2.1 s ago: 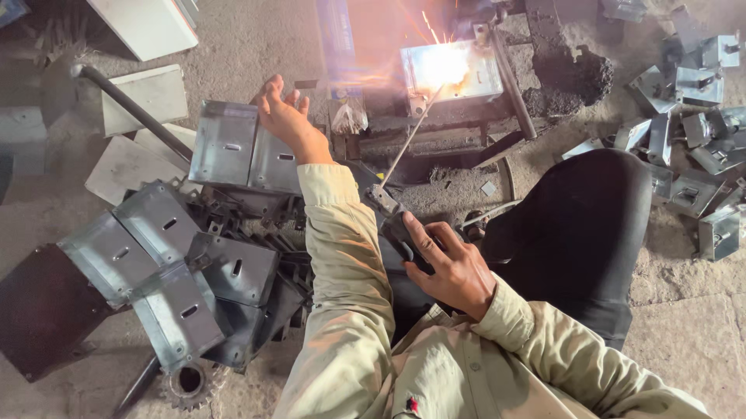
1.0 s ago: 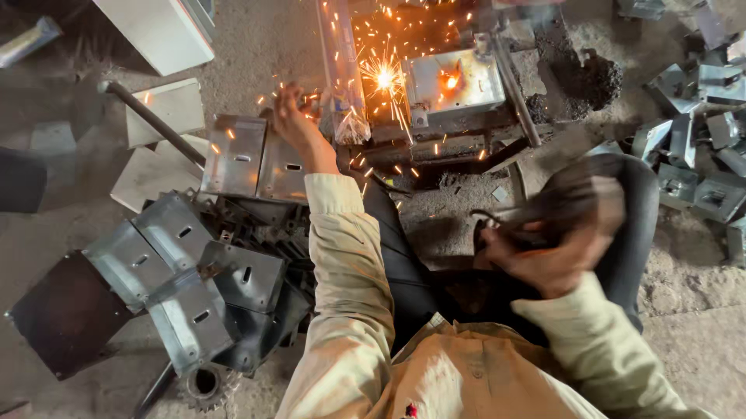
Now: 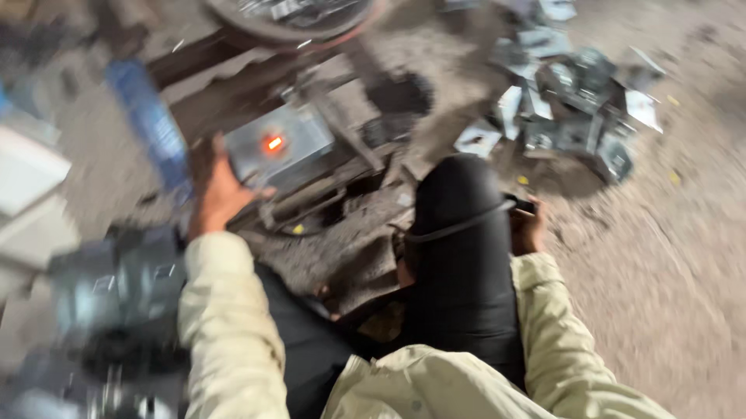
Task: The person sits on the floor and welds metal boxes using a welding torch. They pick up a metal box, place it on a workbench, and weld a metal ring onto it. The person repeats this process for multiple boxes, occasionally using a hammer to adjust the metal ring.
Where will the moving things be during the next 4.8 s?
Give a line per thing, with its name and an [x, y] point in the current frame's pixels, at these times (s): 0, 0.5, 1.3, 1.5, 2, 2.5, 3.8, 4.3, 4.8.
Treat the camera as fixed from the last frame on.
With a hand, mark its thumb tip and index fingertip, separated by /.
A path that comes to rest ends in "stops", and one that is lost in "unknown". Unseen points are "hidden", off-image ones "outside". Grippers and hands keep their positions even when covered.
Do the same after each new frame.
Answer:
black welding torch with electrode: [521, 206] [512, 220] [534, 211] [549, 211] [546, 231] stops
galvanized metal box: [280, 149] [461, 111] hidden hidden hidden hidden hidden hidden hidden
galvanized metal box: outside outside outside outside outside outside [309, 158] [305, 149] [318, 222]
left hand: [273, 195]/[218, 133] [298, 158]/[301, 150] [327, 238]/[312, 212] [218, 308]/[200, 299] outside outside [307, 190]/[307, 168] [346, 188]/[339, 170] [338, 274]/[348, 263]
right hand: [542, 197]/[506, 206] [529, 216]/[514, 224] [531, 182]/[522, 200] [502, 181]/[501, 197] [399, 210]/[416, 216] [356, 244]/[358, 235] [369, 259]/[365, 244] unknown

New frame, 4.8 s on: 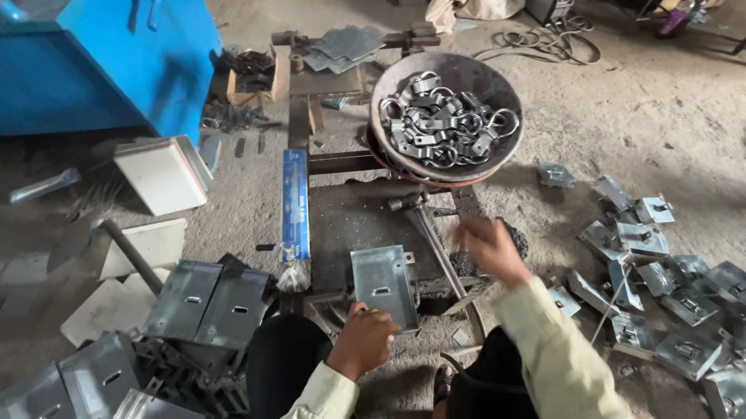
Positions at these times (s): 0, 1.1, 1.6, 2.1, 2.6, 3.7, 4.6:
metal ring with clasp: hidden [394, 313] [380, 285] [372, 303] [376, 297] [394, 299] [385, 305]
ball-peen hammer: [434, 239] [434, 239] [434, 239] [434, 239] [434, 239] [476, 356] [469, 288]
left hand: [385, 343]/[396, 336] [395, 313]/[389, 293] [373, 307]/[365, 302] [392, 320]/[381, 311] [385, 320]/[385, 308] [404, 337]/[404, 318] [412, 329]/[401, 316]
right hand: [453, 242]/[449, 242] [395, 307]/[391, 280] [394, 295]/[391, 290] [382, 287]/[379, 283] [388, 293]/[387, 285] [469, 386]/[462, 371] [461, 330]/[475, 298]

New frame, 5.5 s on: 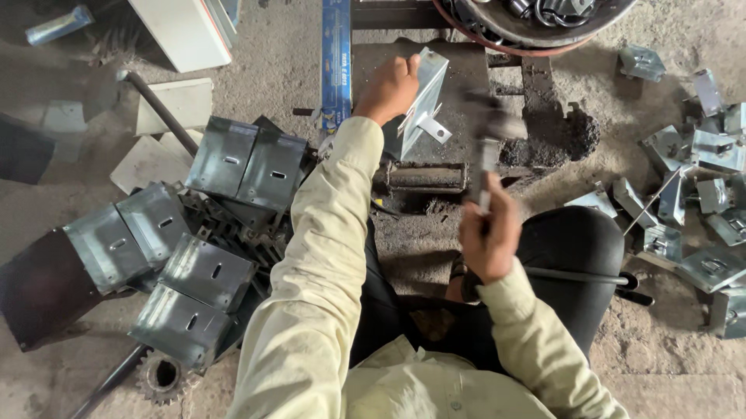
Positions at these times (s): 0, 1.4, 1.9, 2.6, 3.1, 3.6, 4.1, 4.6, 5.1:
black welding torch with electrode: [631, 289] [631, 289] [635, 289] [639, 290] [681, 213] [604, 214] [611, 218] [613, 217] [574, 220]
galvanized metal box: [420, 105] [403, 95] [415, 100] [403, 103] [410, 101] [410, 102] [410, 103] [408, 106] [407, 100]
ball-peen hammer: [487, 163] [491, 149] [493, 130] stops
left hand: [415, 54]/[408, 78] [366, 87]/[384, 93] [406, 112]/[404, 101] [414, 92]/[409, 85] [418, 84]/[414, 79] [420, 88]/[416, 82] [417, 89]/[415, 82] [411, 90]/[413, 84] [416, 83]/[414, 82]
right hand: [473, 202]/[489, 176] [487, 156]/[491, 131] [535, 173]/[542, 143] [650, 297]/[603, 285] [635, 221]/[724, 219] [545, 237]/[629, 213] [547, 237]/[636, 219] [549, 232]/[636, 218] [526, 246]/[591, 221]

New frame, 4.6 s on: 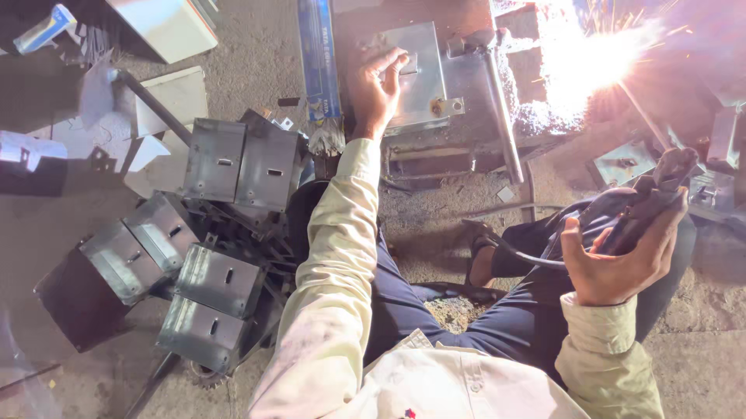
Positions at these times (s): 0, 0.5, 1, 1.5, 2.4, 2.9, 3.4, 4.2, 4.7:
black welding torch with electrode: [645, 212] [601, 213] [572, 215] [563, 217] [565, 215] [585, 240] [626, 258] [690, 300] [717, 321]
galvanized metal box: [402, 77] [399, 71] [403, 71] [403, 70] [404, 69] [407, 59] [400, 61] [422, 64] [398, 51]
left hand: [402, 60]/[403, 51] [404, 52]/[402, 51] [409, 51]/[406, 47] [409, 50]/[406, 46] [395, 71]/[378, 63] [394, 41]/[391, 32] [403, 38]/[401, 35] [447, 106]/[381, 87] [417, 86]/[348, 93]
right hand: [570, 219]/[681, 201] [541, 240]/[623, 203] [521, 240]/[597, 199] [514, 239]/[583, 193] [507, 234]/[578, 187] [508, 237]/[579, 189] [546, 229]/[630, 200] [692, 276]/[647, 267] [702, 273]/[717, 270]

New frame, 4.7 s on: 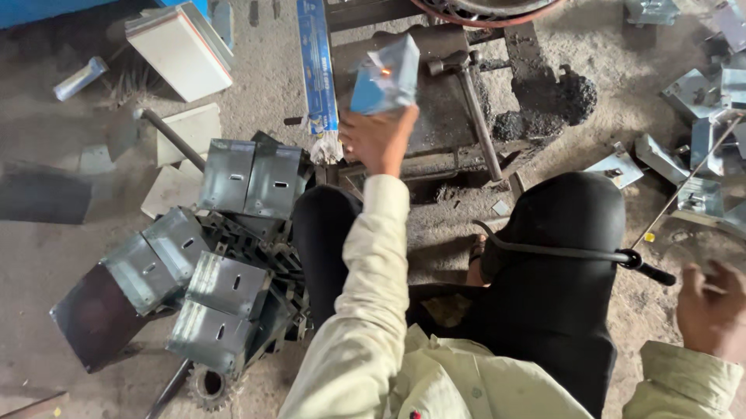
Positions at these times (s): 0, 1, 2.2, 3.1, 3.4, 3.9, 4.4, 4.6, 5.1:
black welding torch with electrode: [641, 265] [641, 265] [641, 265] [641, 265] [641, 265] [666, 271] [567, 174] [517, 155] [567, 128]
galvanized metal box: [386, 78] [434, 123] [449, 124] [437, 125] [416, 90] [410, 99] [396, 87] stops
metal ring with clasp: hidden [427, 135] [436, 143] [430, 144] [414, 112] hidden hidden hidden hidden
left hand: [405, 107]/[344, 117] [383, 165]/[439, 153] [388, 167]/[439, 158] [383, 160]/[450, 159] [364, 132]/[408, 127] [384, 151]/[361, 82] [366, 127]/[350, 89] [367, 127]/[352, 92] [343, 133]/[331, 102]
right hand: [693, 270]/[709, 268] [431, 156]/[427, 137] [416, 178]/[433, 173] [494, 233]/[499, 232] [719, 296]/[705, 291] [734, 268]/[680, 245] [534, 177]/[616, 133] [494, 182]/[559, 140] [525, 190]/[597, 148]

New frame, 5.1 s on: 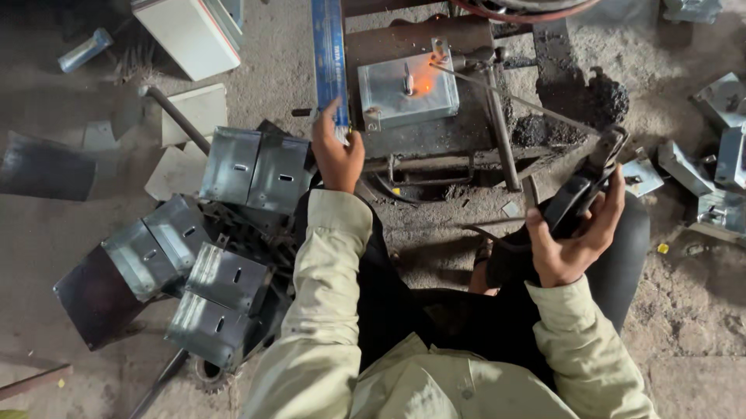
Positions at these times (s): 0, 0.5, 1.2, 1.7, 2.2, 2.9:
black welding torch with electrode: [577, 192] [592, 183] [593, 175] [595, 175] [589, 171] [590, 168]
left hand: [349, 131]/[338, 99] [355, 117]/[345, 100] [383, 125]/[358, 101] [352, 111]/[345, 99] stops
right hand: [533, 208]/[613, 170] [529, 209]/[605, 166] [526, 204]/[599, 160] [525, 207]/[596, 163] [522, 205]/[592, 160] [523, 200]/[590, 155]

